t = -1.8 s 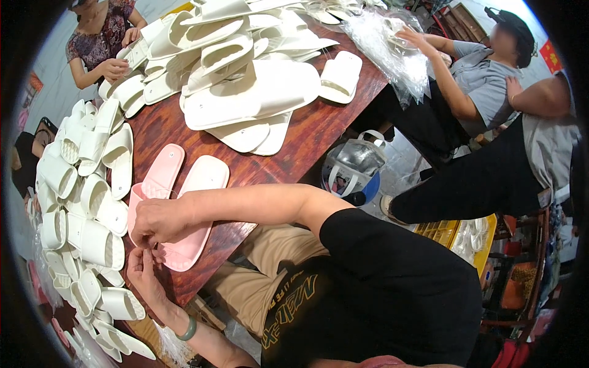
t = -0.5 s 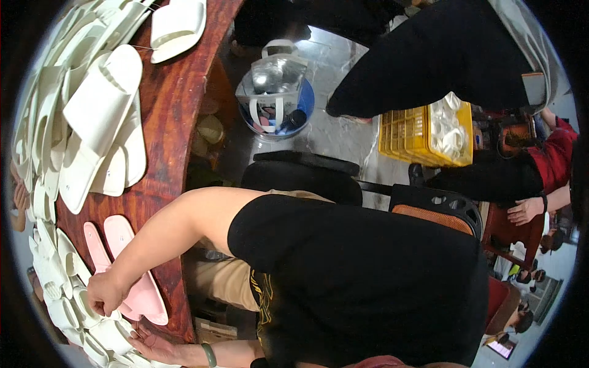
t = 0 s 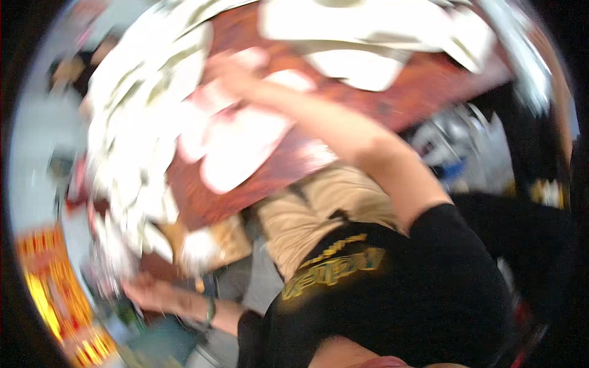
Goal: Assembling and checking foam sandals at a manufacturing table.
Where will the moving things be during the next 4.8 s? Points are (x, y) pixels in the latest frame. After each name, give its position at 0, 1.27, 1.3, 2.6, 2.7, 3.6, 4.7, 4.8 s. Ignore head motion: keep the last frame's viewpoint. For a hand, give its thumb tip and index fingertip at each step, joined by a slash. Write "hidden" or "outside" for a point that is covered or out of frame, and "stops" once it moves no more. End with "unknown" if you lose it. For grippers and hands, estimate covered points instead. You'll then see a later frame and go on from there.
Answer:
pair of pink foam sandals: (235, 129) (156, 210) (144, 203) (149, 232) (146, 236) stops
white foam sandal: hidden hidden hidden outside outside (180, 115) (237, 161) (241, 156)
white foam sandal: hidden hidden hidden outside outside (113, 49) (232, 103) (233, 106)
left hand: (129, 286)/(136, 281) (153, 234)/(139, 227) (148, 243)/(133, 235) (133, 252)/(127, 250) (126, 251)/(120, 247) (150, 154)/(168, 123) (193, 174)/(181, 151) (195, 165)/(183, 144)
right hand: (203, 98)/(200, 91) (214, 65)/(210, 61) (209, 76)/(203, 68) outside outside outside/(129, 8) (247, 97)/(241, 84) (263, 97)/(257, 88)

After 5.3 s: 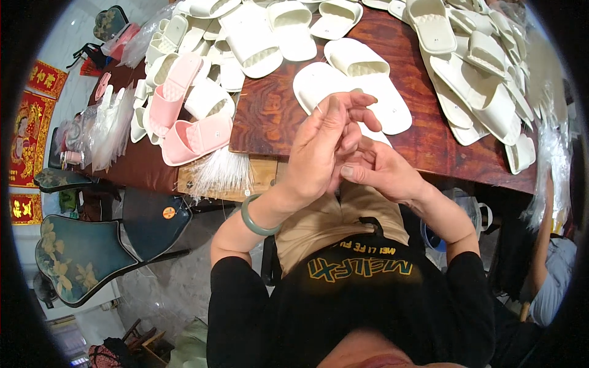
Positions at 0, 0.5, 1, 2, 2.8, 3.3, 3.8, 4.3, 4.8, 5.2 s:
thin plastic tie: (324, 115) hidden hidden hidden hidden (328, 54) (312, 36) (321, 34) (326, 38) (326, 39)
left hand: (335, 97)/(370, 100) (324, 66)/(343, 70) (304, 62)/(299, 66) (306, 64)/(305, 65) (330, 46)/(331, 47) (324, 42)/(328, 45) (305, 24)/(309, 25) (315, 31)/(319, 31) (324, 41)/(327, 44) (322, 41)/(325, 43)
right hand: (349, 165)/(333, 137) (405, 147)/(403, 139) (406, 143)/(405, 138) (378, 112)/(376, 109) (389, 154)/(381, 134) (375, 90)/(368, 80) (384, 65)/(381, 53) (333, 34)/(329, 33) (335, 43)/(329, 36) (336, 45)/(330, 37)

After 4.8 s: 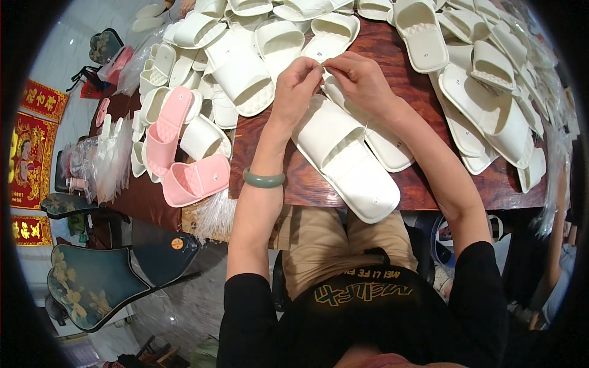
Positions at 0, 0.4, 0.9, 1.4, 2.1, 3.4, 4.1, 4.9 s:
thin plastic tie: (323, 65) (323, 66) (321, 69) (321, 76) (315, 72) (315, 75) (314, 75) hidden
left hand: (321, 69)/(324, 72) (319, 69)/(322, 71) (322, 75)/(323, 76) (314, 76)/(315, 85) (305, 70)/(308, 78) (308, 71)/(309, 81) (312, 73)/(312, 83) (316, 75)/(320, 81)

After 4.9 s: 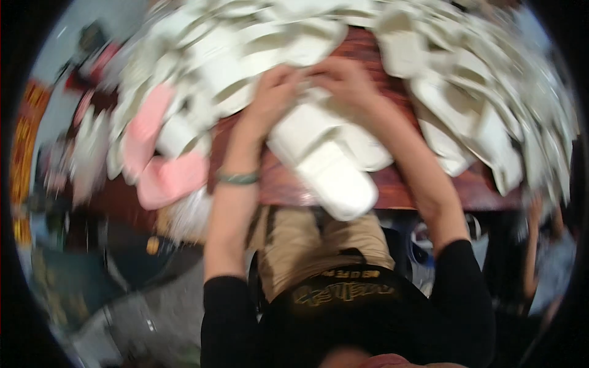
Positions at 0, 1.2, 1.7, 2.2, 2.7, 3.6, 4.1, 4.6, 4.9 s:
left hand: (302, 75)/(305, 81) (293, 73)/(292, 83) (290, 74)/(290, 80) (287, 74)/(289, 77) (287, 75)/(289, 77) (291, 77)/(294, 79) (293, 76)/(296, 78) (278, 56)/(284, 60) (183, 39)/(192, 38)
right hand: (316, 80)/(310, 73) (306, 81)/(303, 73) (311, 77)/(300, 73) (317, 77)/(312, 65) (318, 76)/(313, 66) (317, 75)/(313, 66) (316, 78)/(313, 69) (351, 44)/(350, 48) (343, 64)/(341, 66)

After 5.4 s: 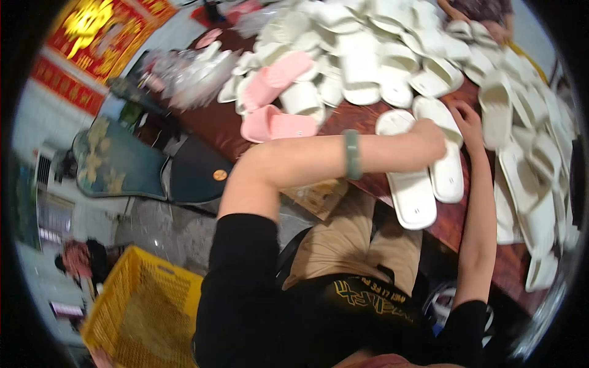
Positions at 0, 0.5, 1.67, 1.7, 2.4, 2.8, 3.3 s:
white foam sandal: (408, 179) (355, 159) (274, 80) stops
white foam sandal: (444, 156) (394, 133) (307, 68) stops
white foam sandal: (496, 109) (496, 109) (496, 109) (496, 109) (497, 109) (457, 105) (435, 102)
white foam sandal: hidden hidden (531, 105) (531, 105) (531, 105) (531, 105) (468, 104)
left hand: (422, 154)/(426, 149) (366, 110)/(365, 109) (441, 85)/(434, 82) (446, 87)/(438, 85) (434, 97)/(424, 101) (435, 74)/(438, 89) (432, 91)/(433, 97)
right hand: (452, 108)/(450, 105) (450, 109)/(449, 109) (446, 109)/(447, 106) (446, 109)/(447, 105) (511, 94)/(512, 91) (471, 81)/(472, 79) (478, 122)/(479, 104)

